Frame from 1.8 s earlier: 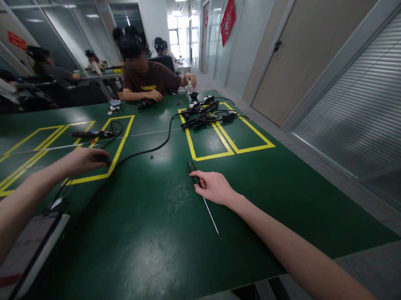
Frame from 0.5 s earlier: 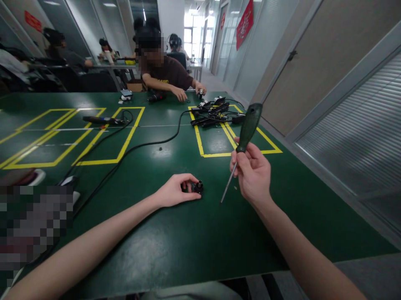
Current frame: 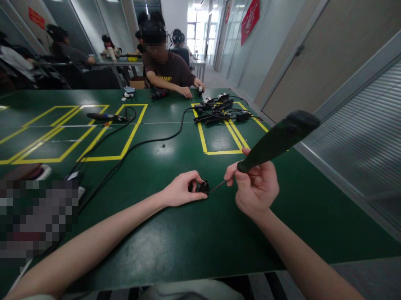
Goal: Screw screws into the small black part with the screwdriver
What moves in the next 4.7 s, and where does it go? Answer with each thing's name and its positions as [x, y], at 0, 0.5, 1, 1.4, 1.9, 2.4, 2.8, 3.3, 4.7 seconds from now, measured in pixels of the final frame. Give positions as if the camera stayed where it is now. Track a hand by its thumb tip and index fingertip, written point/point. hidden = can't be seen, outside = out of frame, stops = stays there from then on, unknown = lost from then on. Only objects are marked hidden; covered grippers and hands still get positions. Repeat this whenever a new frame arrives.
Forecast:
green-handled screwdriver: [254, 159] [247, 160] [241, 157] [239, 152] [231, 156] [226, 151] [230, 152] [234, 149] [227, 146]
right hand: [238, 170]/[233, 158] [231, 171]/[229, 159] [217, 174]/[225, 161] [216, 169]/[220, 174] [206, 181]/[215, 186] [206, 180]/[210, 175] [204, 181]/[210, 180] [207, 177]/[211, 176] [207, 173]/[211, 168]

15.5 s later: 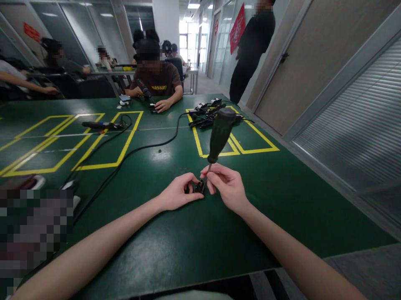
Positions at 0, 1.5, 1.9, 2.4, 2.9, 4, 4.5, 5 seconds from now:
right hand: [207, 173]/[204, 175] [206, 176]/[205, 177] [207, 175]/[204, 173] [207, 176]/[202, 176] [206, 177]/[203, 177] [201, 181]/[204, 182] [202, 180]/[204, 181] [201, 180]/[206, 184]

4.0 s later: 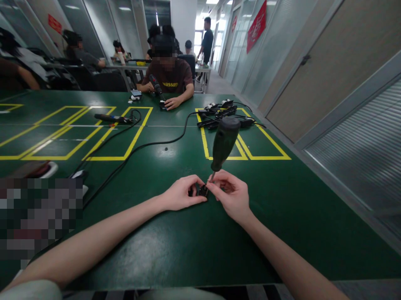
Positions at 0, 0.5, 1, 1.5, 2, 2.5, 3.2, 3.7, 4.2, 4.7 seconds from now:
green-handled screwdriver: [219, 156] [224, 156] [227, 157] [226, 155] [226, 154] [231, 157] [228, 151] [227, 150] [222, 151] [221, 153]
right hand: [206, 184]/[209, 184] [207, 182]/[209, 184] [206, 182]/[210, 187] [207, 181]/[210, 187] [208, 182]/[212, 182] [209, 182]/[209, 186] [213, 179]/[208, 179] [212, 180]/[207, 179] [209, 182]/[205, 180] [210, 183]/[207, 178]

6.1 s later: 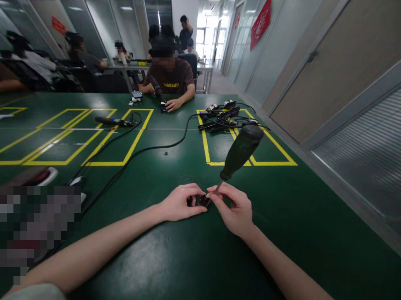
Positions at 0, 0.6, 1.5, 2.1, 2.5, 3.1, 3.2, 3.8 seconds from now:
right hand: [211, 193]/[207, 194] [213, 195]/[209, 209] [214, 192]/[206, 200] [215, 194]/[214, 193] [215, 193]/[208, 194] [214, 192]/[211, 192] [215, 191]/[212, 192] [215, 193]/[207, 195]

